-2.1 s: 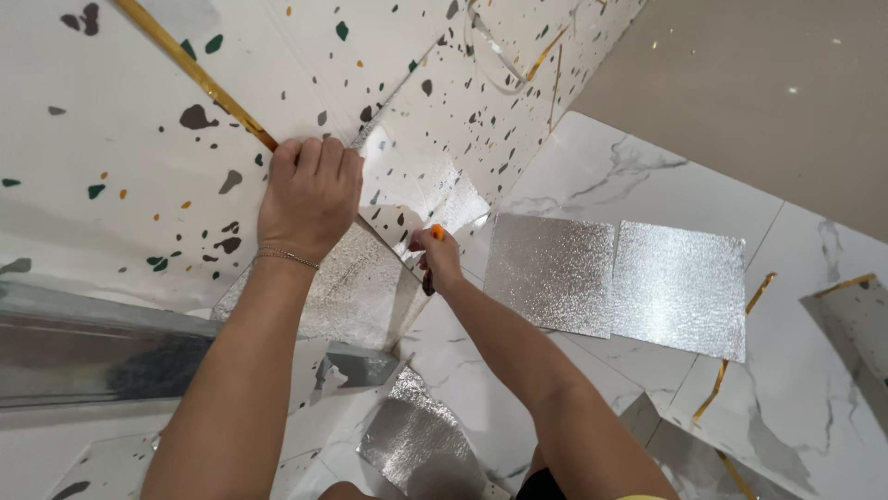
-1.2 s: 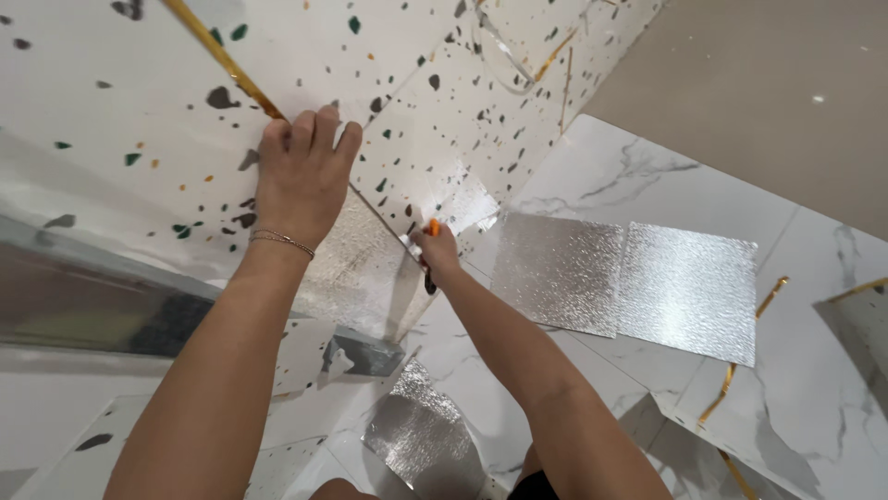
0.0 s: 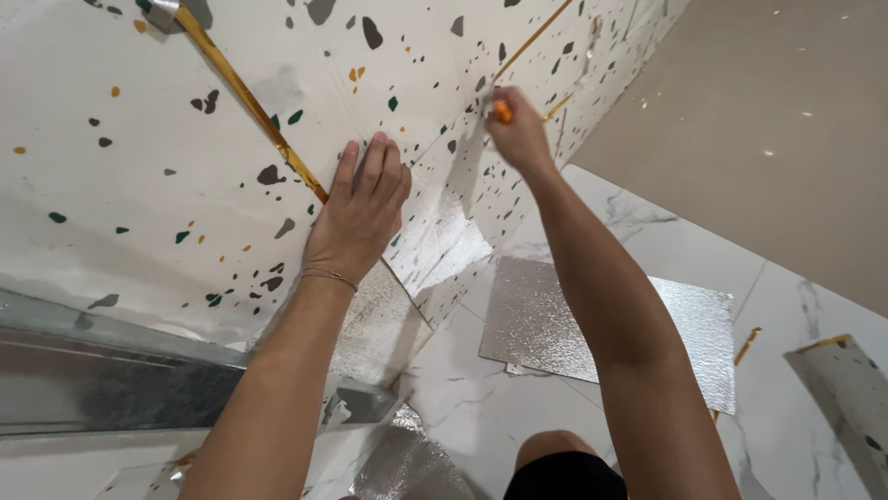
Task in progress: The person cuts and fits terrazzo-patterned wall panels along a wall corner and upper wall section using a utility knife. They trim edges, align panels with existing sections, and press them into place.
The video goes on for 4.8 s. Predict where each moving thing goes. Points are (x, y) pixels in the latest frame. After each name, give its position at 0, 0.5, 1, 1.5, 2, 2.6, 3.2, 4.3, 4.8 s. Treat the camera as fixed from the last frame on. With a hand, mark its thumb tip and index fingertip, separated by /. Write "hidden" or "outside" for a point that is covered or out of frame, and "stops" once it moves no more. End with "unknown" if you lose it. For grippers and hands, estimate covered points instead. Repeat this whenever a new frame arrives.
orange and black utility knife: (501, 112) (451, 158) (455, 161) (461, 151) (448, 205) (456, 217) (460, 236) (414, 197) (421, 196)
gold trim tape with peel-off backing: (554, 108) (501, 127) (499, 123) (501, 72) (487, 79) (479, 75) (500, 37) (466, 86) (469, 84)
left hand: (392, 200)/(397, 159) (388, 202)/(388, 163) (392, 197)/(393, 159) (392, 195)/(396, 155) (392, 192)/(396, 155) (393, 180)/(395, 152) (384, 182)/(393, 160) (360, 160)/(359, 130) (370, 162)/(366, 128)
right hand: (488, 120)/(488, 99) (448, 164)/(453, 127) (446, 164)/(448, 133) (441, 169)/(447, 149) (421, 200)/(417, 157) (432, 206)/(429, 208) (443, 225)/(446, 224) (399, 188)/(405, 186) (405, 186)/(409, 184)

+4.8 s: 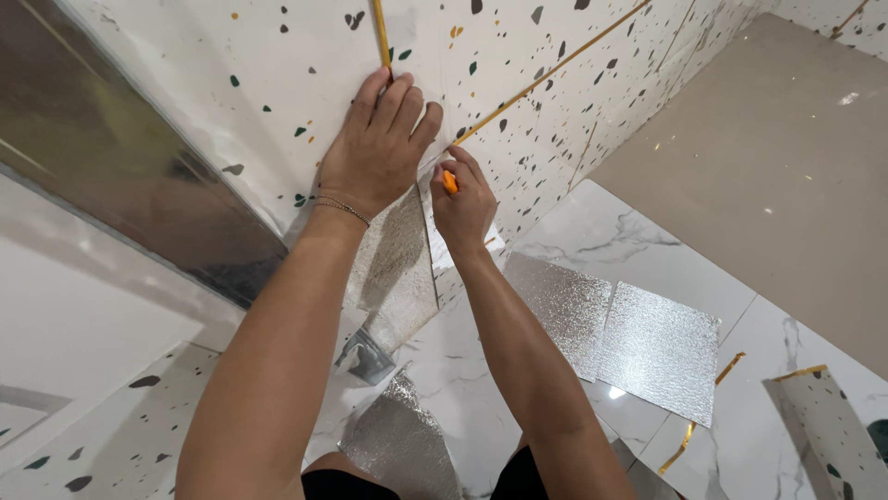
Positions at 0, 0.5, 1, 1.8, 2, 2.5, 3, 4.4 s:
orange and black utility knife: (450, 182) (443, 183) (422, 202) (477, 185) (487, 185) (465, 182) (480, 181) (545, 248)
gold trim tape with peel-off backing: (527, 89) (517, 91) (496, 103) (505, 111) stops
left hand: (421, 133)/(428, 101) (417, 134)/(424, 102) (416, 137)/(423, 98) (422, 127)/(432, 94) (424, 125)/(431, 94) (429, 125)/(436, 92) (427, 123)/(434, 88) (454, 134)/(462, 98)
right hand: (437, 169)/(442, 168) (429, 167)/(434, 166) (411, 194)/(414, 174) (459, 181)/(463, 172) (462, 177)/(461, 170) (446, 180)/(451, 179) (455, 176)/(458, 168) (531, 235)/(524, 229)

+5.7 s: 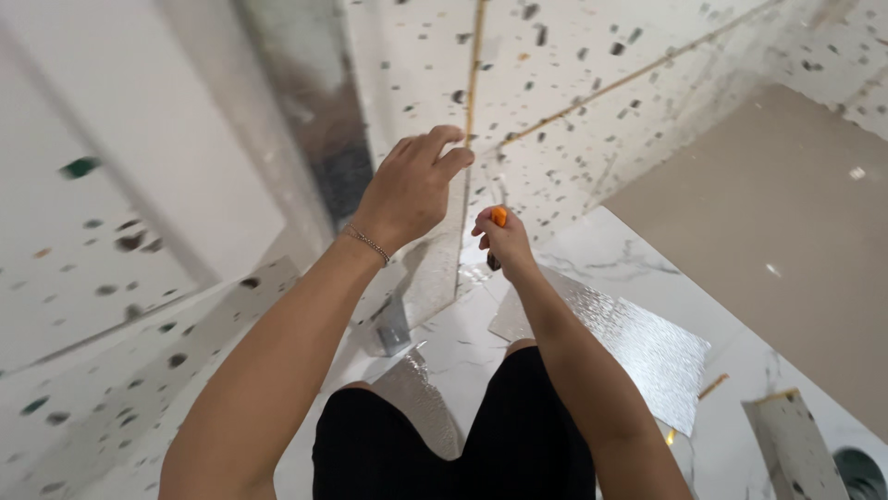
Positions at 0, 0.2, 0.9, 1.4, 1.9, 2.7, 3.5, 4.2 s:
orange and black utility knife: (497, 236) (523, 247) (605, 381) (597, 398) (635, 332) (617, 259) (298, 321) outside
square foil-backed terrazzo panel: (562, 308) (562, 308) (562, 308) (589, 262) (601, 199) hidden outside outside
square foil-backed terrazzo panel: (649, 360) (649, 360) (649, 360) (622, 353) (635, 310) (597, 259) (288, 333) outside
left hand: (441, 178)/(466, 161) (461, 190)/(490, 166) (490, 296)/(475, 291) (484, 317)/(484, 319) (511, 288)/(503, 282) (443, 308)/(439, 309) outside outside
right hand: (479, 219)/(480, 219) (512, 231)/(512, 230) (610, 358)/(607, 367) (603, 378)/(601, 386) (634, 321)/(642, 320) (599, 249)/(591, 245) (281, 341)/(267, 341) outside

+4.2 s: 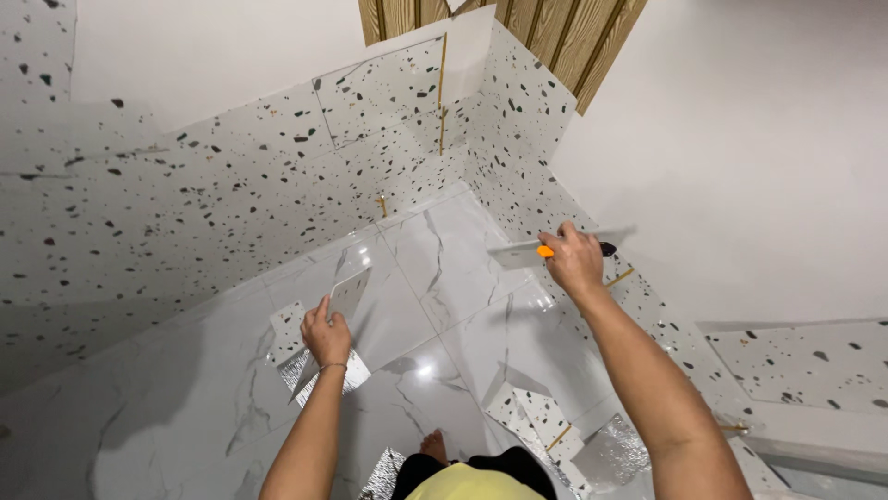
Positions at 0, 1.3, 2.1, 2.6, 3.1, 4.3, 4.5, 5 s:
orange and black utility knife: (574, 250) (569, 167) (617, 173) (587, 116) (623, 116) (523, 160) (525, 164) (532, 165)
square foil-backed terrazzo panel: (343, 306) (400, 181) (398, 93) (415, 84) (434, 100) (413, 93) (410, 90) (402, 84)
square foil-backed terrazzo panel: (555, 249) (518, 181) (588, 190) (566, 142) (586, 105) (596, 124) (601, 131) (585, 113)
left hand: (336, 314)/(328, 296) (382, 187)/(365, 173) (436, 126)/(439, 122) (483, 95)/(484, 93) (482, 60)/(488, 39) (500, 59)/(491, 21) (500, 59)/(486, 21) (504, 77)/(488, 20)
right hand: (555, 256)/(540, 239) (561, 170)/(562, 152) (604, 171)/(599, 160) (589, 114)/(582, 102) (614, 109)/(617, 106) (540, 158)/(539, 157) (541, 160)/(539, 158) (547, 160)/(546, 158)

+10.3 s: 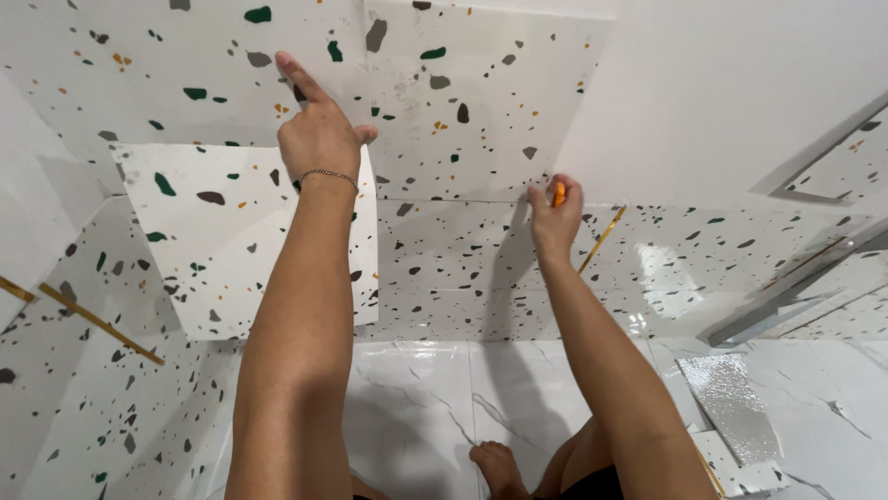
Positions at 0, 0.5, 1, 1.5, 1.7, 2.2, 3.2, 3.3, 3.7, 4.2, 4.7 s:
orange and black utility knife: (559, 193) (567, 188) (568, 186) (562, 186) (569, 189) (402, 214) (623, 268) (617, 255) (566, 215) (567, 216) (545, 217)
square foil-backed terrazzo panel: (257, 239) (252, 250) (266, 250) (276, 241) (273, 246) (265, 248) (395, 244) (427, 261) (400, 263) (384, 207) (388, 204)
square foil-backed terrazzo panel: (476, 106) (477, 110) (476, 106) (475, 109) (475, 110) (480, 110) (504, 114) (504, 114) (499, 114) (487, 116) (495, 106)
left hand: (378, 135)/(272, 62) (378, 134)/(269, 60) (385, 126)/(269, 63) (382, 125)/(272, 65) (382, 125)/(271, 64) (380, 123)/(270, 56) (451, 146)/(405, 115) (467, 155)/(438, 144) (479, 166)/(452, 155) (401, 75)/(368, 99) (402, 68)/(375, 105)
right hand: (531, 189)/(550, 180) (543, 184)/(552, 188) (542, 183)/(549, 186) (542, 181)/(562, 181) (541, 185)/(563, 184) (402, 214)/(389, 194) (597, 263)/(593, 256) (595, 253)/(593, 246) (547, 206)/(552, 212) (547, 212)/(553, 216) (525, 207)/(537, 224)

